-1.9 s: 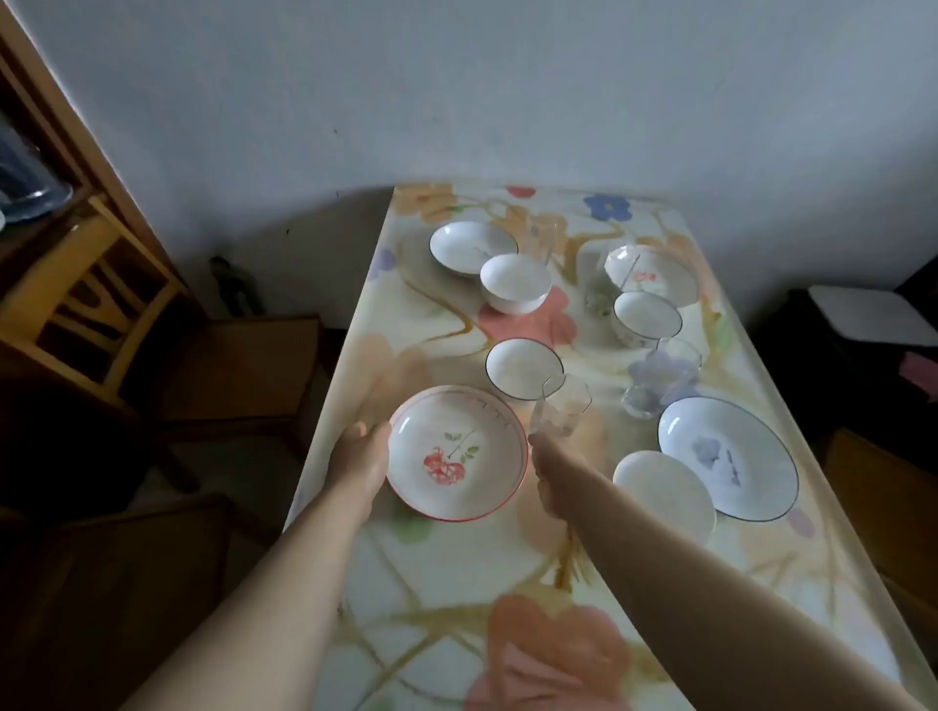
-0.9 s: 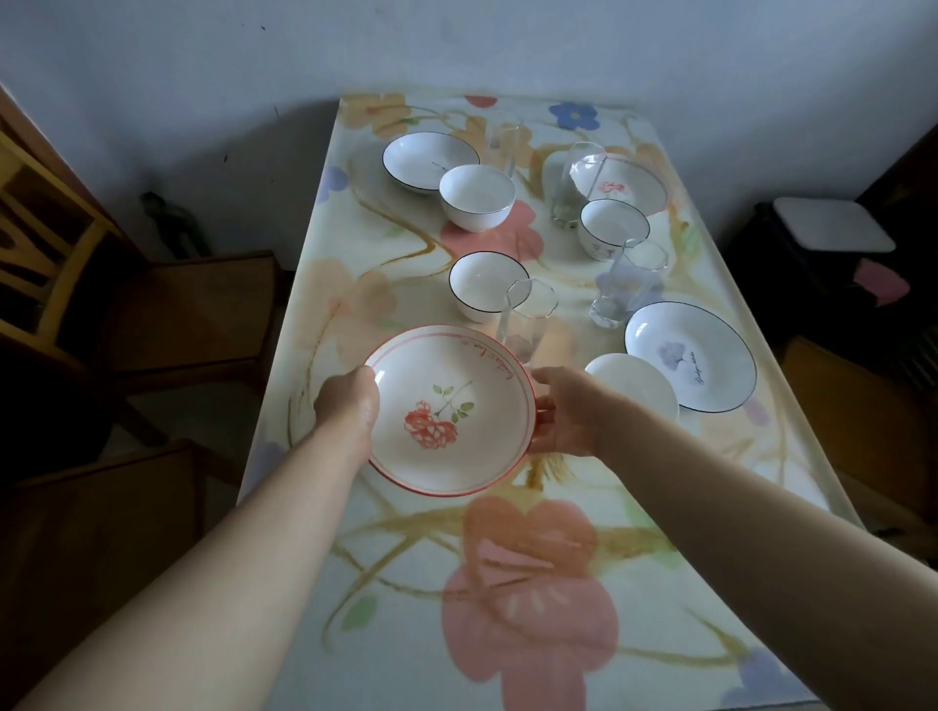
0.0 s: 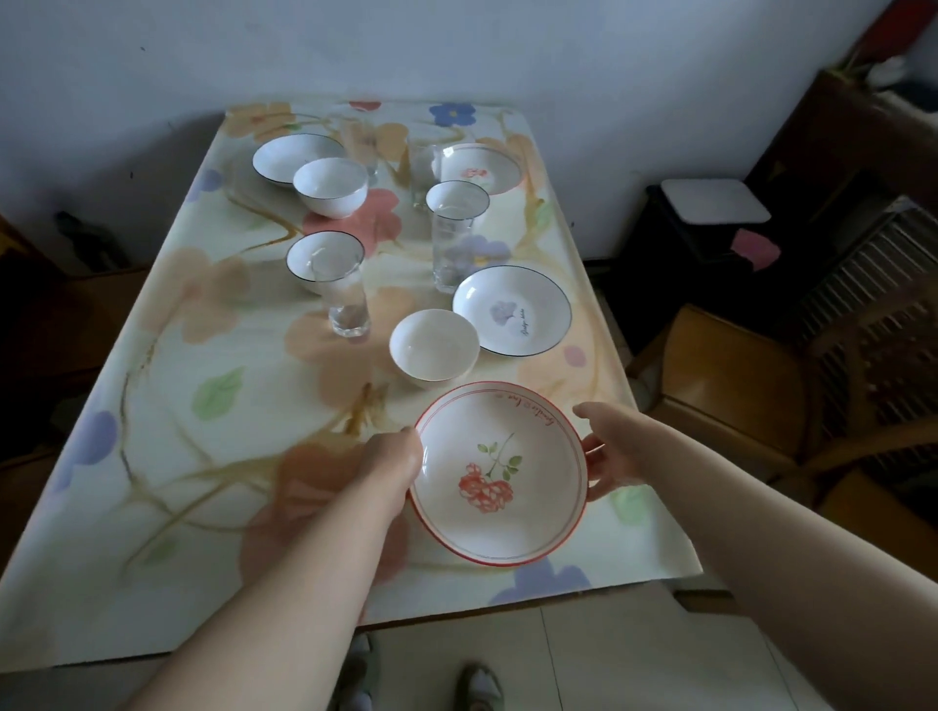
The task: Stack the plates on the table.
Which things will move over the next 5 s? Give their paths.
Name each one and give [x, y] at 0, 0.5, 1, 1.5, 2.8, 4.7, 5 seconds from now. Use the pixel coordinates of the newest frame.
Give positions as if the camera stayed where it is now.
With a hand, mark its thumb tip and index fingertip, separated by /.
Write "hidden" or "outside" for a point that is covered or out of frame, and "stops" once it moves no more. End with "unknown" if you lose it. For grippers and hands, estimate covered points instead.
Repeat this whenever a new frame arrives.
red-rimmed rose plate: [497, 474] [529, 471] [534, 548] stops
black-rimmed plate with grey leaf print: [511, 309] [511, 309] [511, 309] [512, 316] [532, 398] [505, 466] [516, 472]
left hand: [411, 440]/[419, 453] [442, 446]/[456, 450] [445, 369]/[456, 381] [454, 280]/[451, 288] [460, 369]/[475, 361] [445, 425]/[445, 420] [453, 332]/[466, 329]
right hand: [575, 415]/[572, 447] [601, 427]/[591, 440] [595, 362]/[596, 381] [572, 312]/[567, 314] [619, 378]/[608, 379] [603, 403]/[596, 404] [581, 312]/[572, 313]

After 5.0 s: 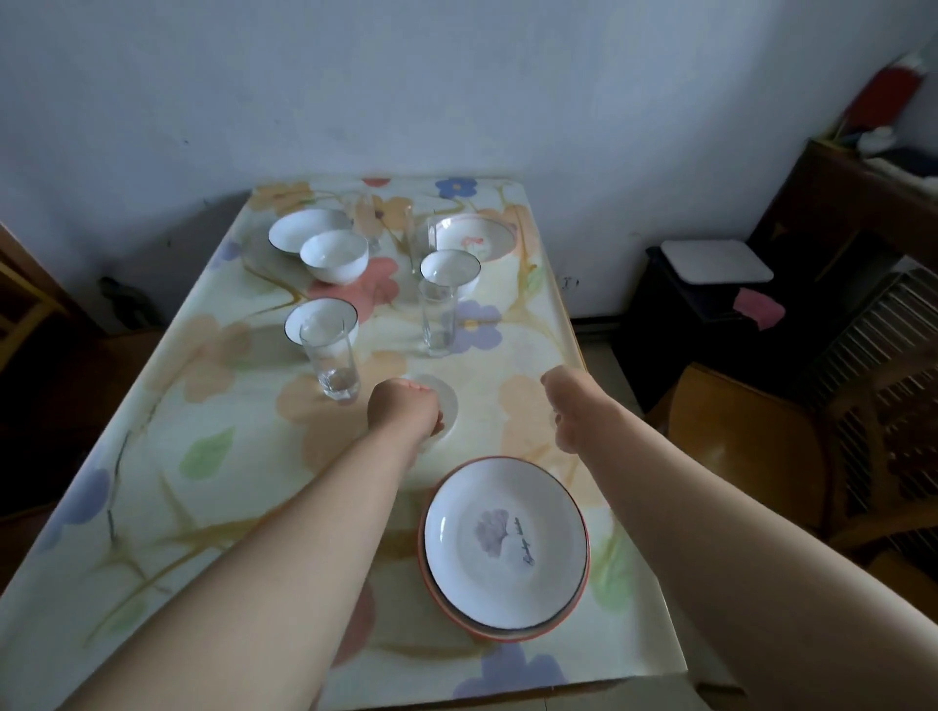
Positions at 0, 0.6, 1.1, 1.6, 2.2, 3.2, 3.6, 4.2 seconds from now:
pink-rimmed rose plate: [473, 236] [473, 236] [473, 236] [473, 239] [514, 196] [499, 421] [500, 509] [506, 544]
left hand: [424, 404]/[434, 402] [415, 226]/[418, 215] [438, 239]/[443, 236] [438, 243]/[449, 236] [442, 221]/[445, 220] [405, 420]/[423, 416] [414, 520]/[427, 507] [419, 545]/[423, 526]

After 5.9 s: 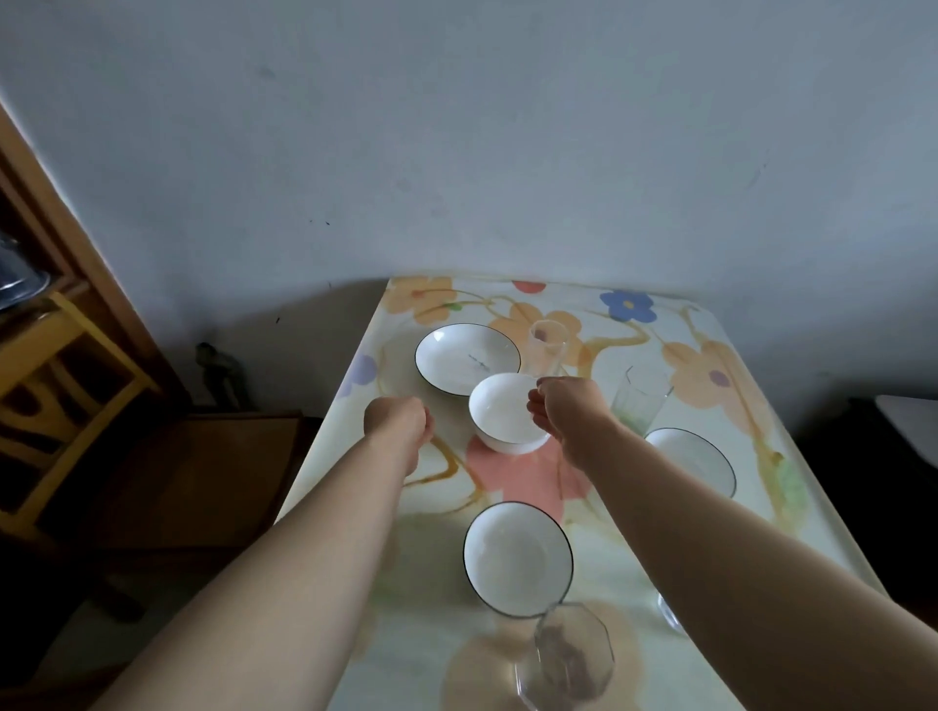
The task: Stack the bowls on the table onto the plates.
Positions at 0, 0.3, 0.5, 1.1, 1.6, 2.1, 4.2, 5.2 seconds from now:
black-rimmed plate with lettering: [467, 358] [467, 358] [457, 350] [430, 330] [514, 316] [777, 579] outside outside
right hand: [543, 395]/[531, 391] [536, 385]/[522, 387] [539, 380]/[528, 370] [546, 369]/[531, 355] [629, 356]/[641, 348] outside outside outside

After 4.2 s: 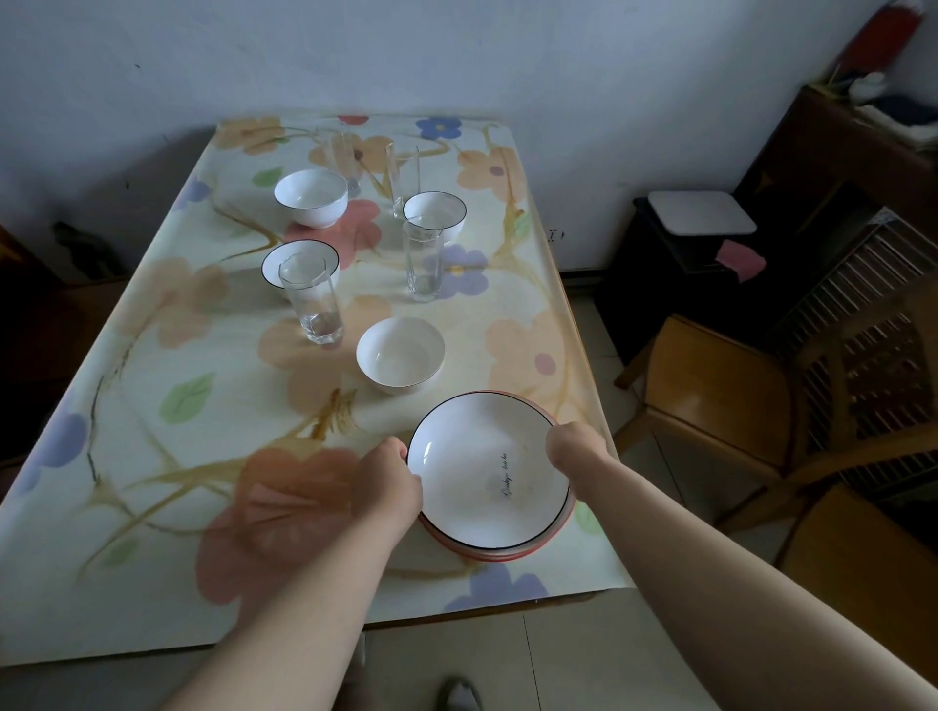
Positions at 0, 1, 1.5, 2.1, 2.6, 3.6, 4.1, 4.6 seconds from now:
black-rimmed plate with lettering: [488, 471] [500, 501] stops
plain white bowl: [400, 355] [400, 355] [399, 347] [470, 420] [485, 458] [493, 461] stops
left hand: [404, 477]/[406, 465] [357, 370]/[361, 363] [355, 360]/[372, 346] [408, 412]/[429, 407] [424, 453]/[444, 452] [265, 251]/[279, 246] [234, 184]/[235, 172] [272, 199]/[275, 205]
right hand: [551, 446]/[553, 443] [451, 352]/[446, 338] [435, 338]/[429, 330] [525, 381]/[519, 392] [546, 417]/[537, 441] [403, 244]/[394, 243] [338, 188]/[330, 187] [339, 195]/[331, 195]

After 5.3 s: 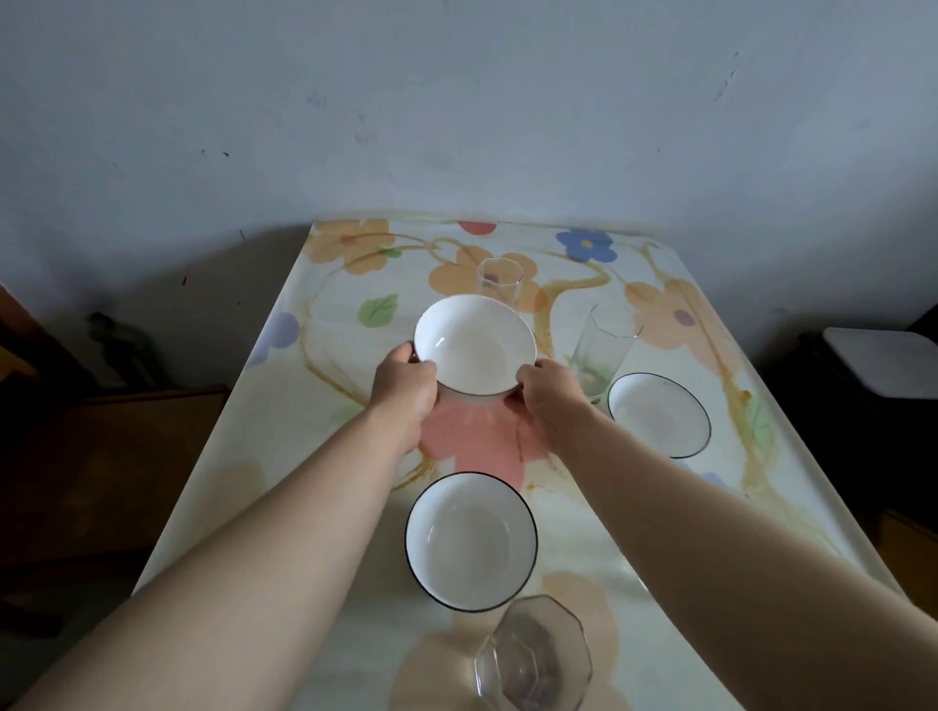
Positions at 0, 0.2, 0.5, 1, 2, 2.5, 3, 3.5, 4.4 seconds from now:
larger white bowl: [475, 344] [507, 332] [678, 465] hidden hidden hidden hidden hidden hidden
left hand: [426, 371]/[443, 349] [443, 355]/[466, 334] [551, 460]/[573, 476] outside outside outside outside outside outside
right hand: [523, 387]/[511, 377] [556, 376]/[550, 364] [729, 506]/[727, 490] outside outside outside outside outside outside

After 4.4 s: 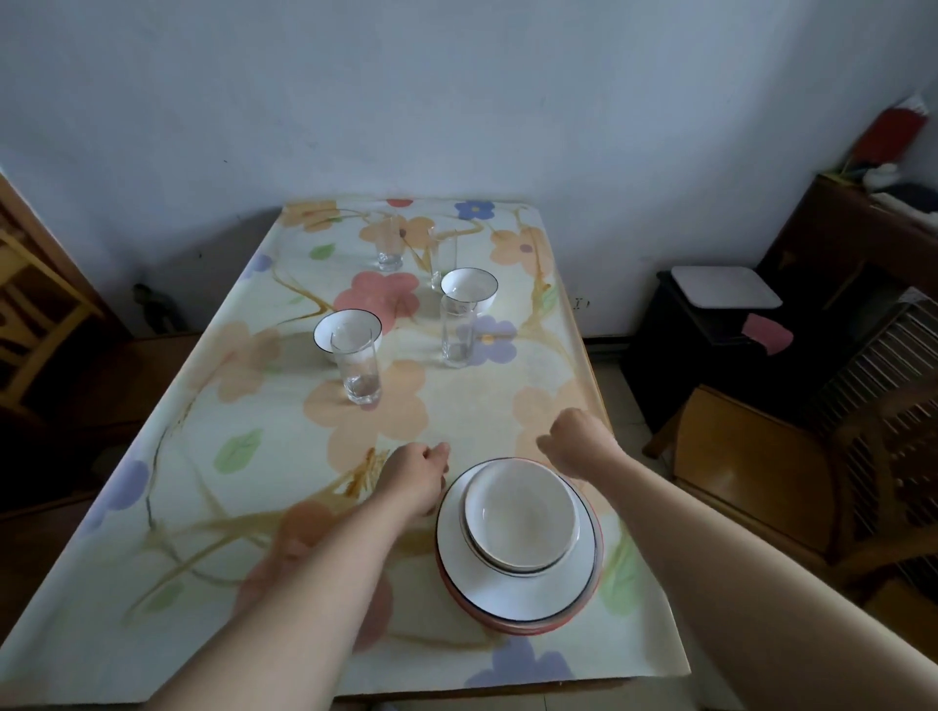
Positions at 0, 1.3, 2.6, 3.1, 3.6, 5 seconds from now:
small black-rimmed bowl: [469, 289] [467, 282] [342, 302] [345, 320] [347, 323] [509, 403]
black-rimmed white bowl: [347, 333] [347, 333] [347, 333] [347, 333] [348, 349] [507, 459]
left hand: [442, 440]/[443, 472] [442, 279]/[447, 287] [308, 304]/[311, 299] [307, 335]/[320, 329] [317, 339]/[332, 335] [443, 396]/[447, 425]
right hand: [547, 440]/[560, 445] [493, 296]/[491, 286] [383, 298]/[375, 294] [377, 319]/[378, 314] [380, 329]/[375, 321] [576, 407]/[558, 420]

